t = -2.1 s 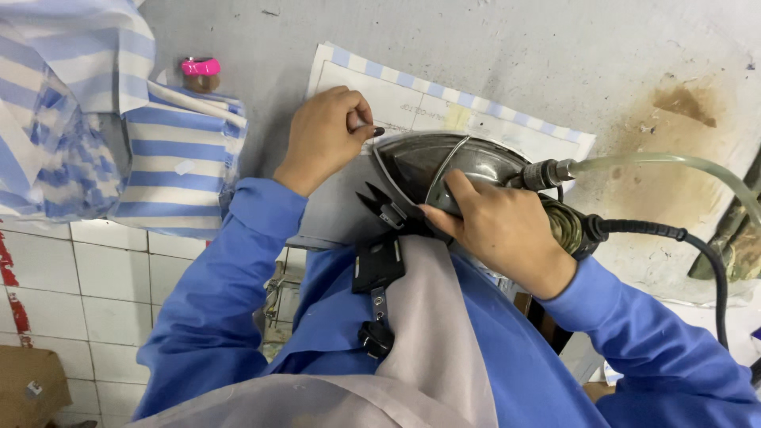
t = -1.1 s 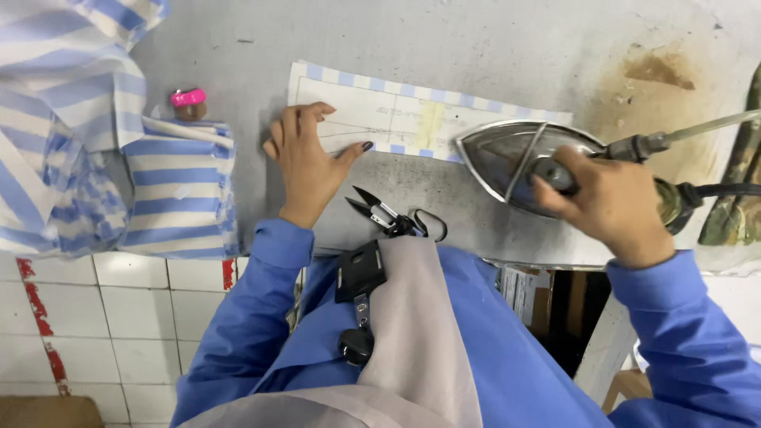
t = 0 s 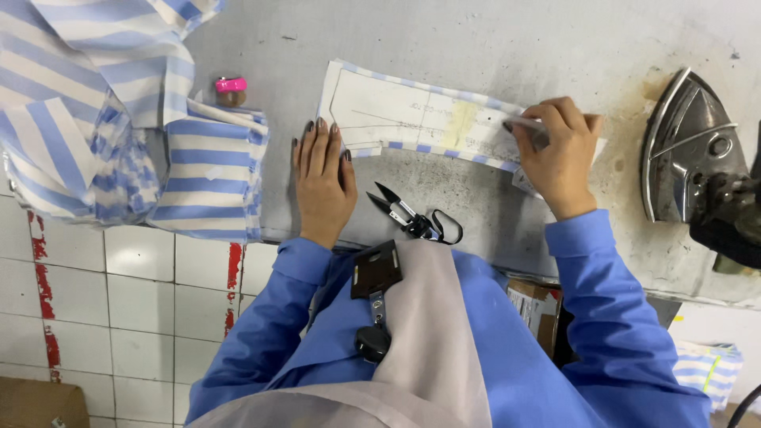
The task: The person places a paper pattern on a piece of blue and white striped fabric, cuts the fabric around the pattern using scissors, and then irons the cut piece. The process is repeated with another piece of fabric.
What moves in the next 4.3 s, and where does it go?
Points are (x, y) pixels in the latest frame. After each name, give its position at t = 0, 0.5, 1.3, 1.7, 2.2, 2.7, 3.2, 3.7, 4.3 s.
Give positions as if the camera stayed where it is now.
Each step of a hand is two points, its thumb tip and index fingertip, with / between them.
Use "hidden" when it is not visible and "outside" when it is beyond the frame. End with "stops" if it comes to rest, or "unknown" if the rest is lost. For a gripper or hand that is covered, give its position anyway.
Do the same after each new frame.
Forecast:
white paper pattern with yellow tape: (452, 121) (571, 51) outside stops
striped fabric piece with white sticker: hidden hidden hidden (78, 9) (379, 172) (488, 192) (502, 168) (488, 240) (542, 193)
black thread snips with loop: (402, 213) (402, 213) (399, 214) (389, 219) (409, 229) stops
left hand: (345, 154)/(337, 126) (344, 155)/(337, 128) (247, 118)/(221, 101) (111, 49)/(98, 27) (400, 230)/(409, 236) (324, 163)/(329, 141) (285, 165)/(289, 82) (482, 190)/(516, 165) (409, 202)/(415, 187)
right hand: (512, 127)/(524, 121) (622, 78)/(633, 60) (394, 209)/(385, 202) (355, 226)/(345, 215) (422, 177)/(423, 183) (642, 223)/(648, 201) (657, 228)/(681, 196) (452, 311)/(429, 272) (727, 192)/(729, 166)

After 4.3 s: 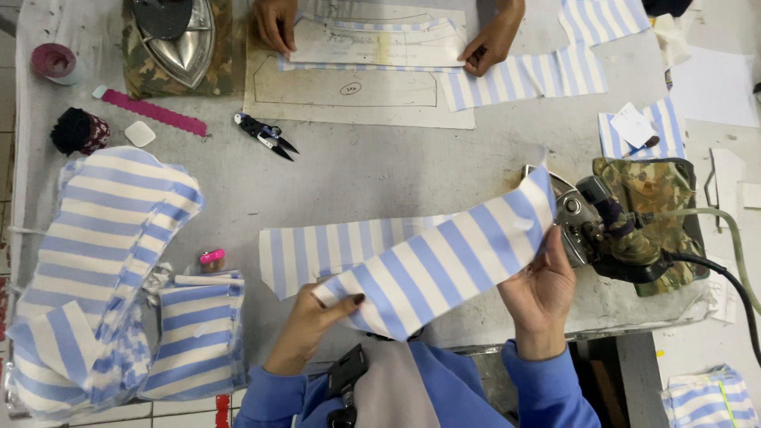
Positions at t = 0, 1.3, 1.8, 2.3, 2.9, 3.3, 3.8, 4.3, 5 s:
striped fabric piece with pressed edge: (351, 244) (376, 296) (389, 341) (386, 330) (357, 347) (246, 350) hidden hidden hidden
striped fabric piece with white sticker: (442, 264) (374, 293) (384, 330) (384, 318) (366, 332) (265, 340) (198, 340) stops
blue and white striped fabric piece: hidden hidden hidden hidden hidden hidden hidden (79, 256) (239, 5)
left hand: (360, 300)/(365, 289) (283, 253)/(270, 239) (390, 330)/(393, 301) (341, 318)/(373, 299) (355, 334)/(344, 312) (241, 371)/(242, 385) (72, 404)/(45, 404) (127, 302)/(112, 305) (79, 273)/(70, 270)
right hand: (552, 230)/(544, 215) (378, 289)/(382, 281) (408, 323)/(404, 319) (426, 318)/(416, 308) (371, 334)/(367, 328) (290, 293)/(289, 283) (213, 266)/(206, 256) (109, 293)/(104, 279) (268, 20)/outside

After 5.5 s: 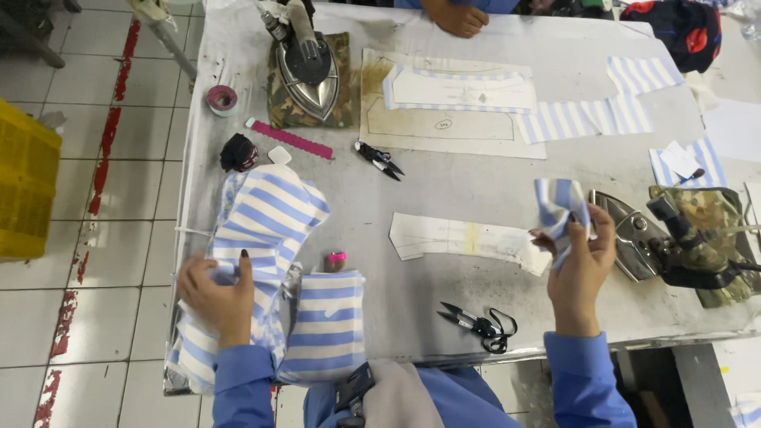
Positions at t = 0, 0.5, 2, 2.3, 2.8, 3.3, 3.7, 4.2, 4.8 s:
blue and white striped fabric piece: (561, 214) (477, 289) (569, 299) (573, 292) (669, 310) (664, 334) (674, 293) (651, 284) (539, 262)
left hand: (243, 258)/(218, 264) (448, 315)/(456, 318) (505, 291)/(478, 257) (456, 286)/(446, 269) (475, 288)/(475, 279) (544, 335)/(541, 314) (487, 301)/(480, 290) (433, 267)/(427, 260) (419, 260)/(420, 253)
right hand: (568, 221)/(578, 212) (477, 248)/(466, 229) (523, 312)/(518, 309) (556, 295)/(562, 295) (625, 306)/(616, 318) (610, 322)/(579, 314) (704, 276)/(702, 271) (681, 255)/(674, 289) (583, 251)/(585, 262)

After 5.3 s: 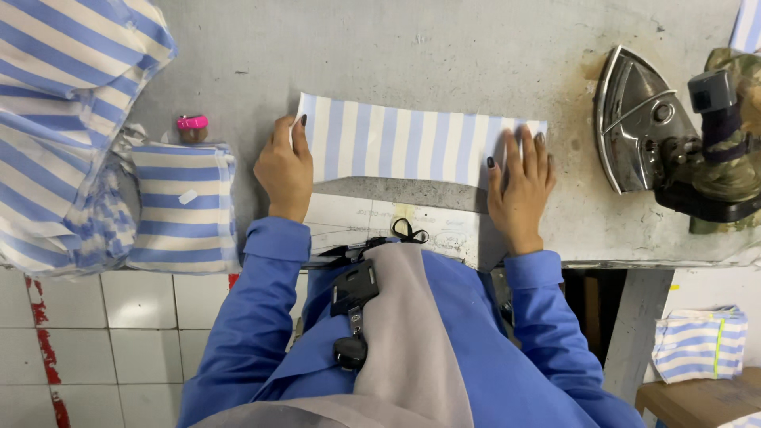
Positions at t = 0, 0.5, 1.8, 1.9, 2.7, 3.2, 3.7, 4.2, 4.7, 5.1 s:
white paper pattern with yellow tape: (396, 222) (396, 222) (411, 142) (412, 141) (415, 140) (419, 138) (423, 138) stops
blue and white striped fabric piece: (419, 145) (422, 113) stops
left hand: (297, 124)/(291, 124) (309, 154)/(304, 122) (303, 128)/(297, 134) (305, 128)/(298, 135) (306, 128)/(299, 133) (310, 124)/(301, 130) (308, 126)/(303, 133) (314, 123)/(305, 131) (317, 126)/(303, 134) (320, 126)/(305, 136)
right hand: (501, 158)/(514, 130) (515, 174)/(550, 154) (525, 149)/(535, 152) (526, 149)/(535, 155) (523, 143)/(535, 157) (541, 161)/(552, 156) (543, 154)/(546, 161) (544, 153)/(549, 159) (544, 160)/(548, 162) (549, 158)/(552, 162)

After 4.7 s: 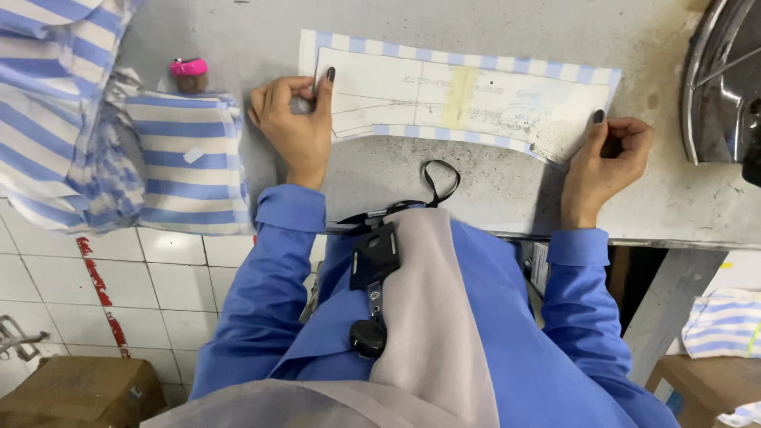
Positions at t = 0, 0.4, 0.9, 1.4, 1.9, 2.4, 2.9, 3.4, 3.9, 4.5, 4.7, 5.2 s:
left hand: (328, 77)/(311, 87) (331, 76)/(314, 89) (333, 74)/(315, 89) (325, 76)/(313, 85) (330, 69)/(308, 79) (315, 76)/(303, 87) (307, 62)/(291, 57) (329, 78)/(310, 82) (331, 78)/(312, 82) (320, 67)/(303, 72) (306, 64)/(302, 70) (297, 66)/(297, 69)
right hand: (603, 123)/(609, 127) (610, 122)/(614, 127) (603, 124)/(611, 117) (599, 122)/(607, 119) (593, 121)/(598, 109) (560, 119)/(584, 100) (578, 127)/(591, 110) (572, 123)/(604, 124) (579, 122)/(604, 122) (641, 180)/(650, 159) (638, 167)/(635, 152) (578, 146)/(594, 118)

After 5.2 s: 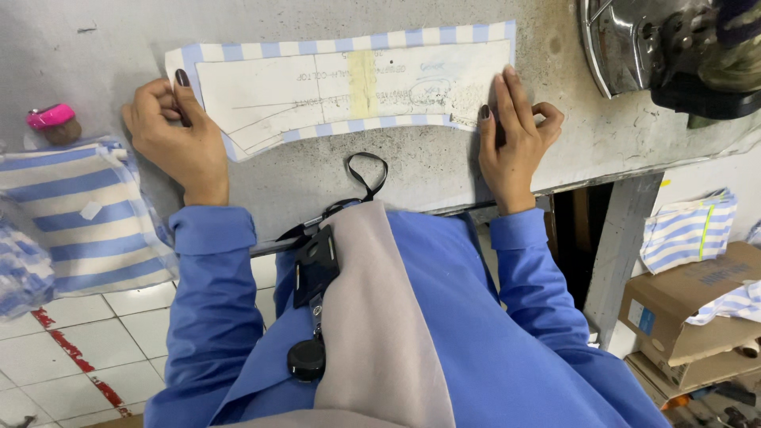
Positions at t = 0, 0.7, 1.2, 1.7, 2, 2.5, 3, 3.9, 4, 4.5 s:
black thread snips with loop: (312, 225) (312, 225) (312, 225) (312, 225) (312, 225) (312, 225) (312, 225) (348, 206) (348, 204) (325, 212)
left hand: (177, 89)/(177, 91) (185, 118)/(160, 102) (189, 128)/(170, 119) (184, 118)/(165, 109) (195, 123)/(193, 99) (250, 146)/(239, 116) (243, 142)/(239, 119) (374, 143)/(403, 134) (373, 145)/(397, 141) (254, 112)/(273, 91)
right hand: (489, 108)/(496, 77) (495, 113)/(506, 79) (484, 111)/(497, 77) (477, 109)/(491, 77) (476, 110)/(489, 79) (473, 115)/(481, 86) (468, 122)/(480, 87) (363, 210)/(358, 201) (362, 210)/(357, 202) (343, 217)/(339, 202)

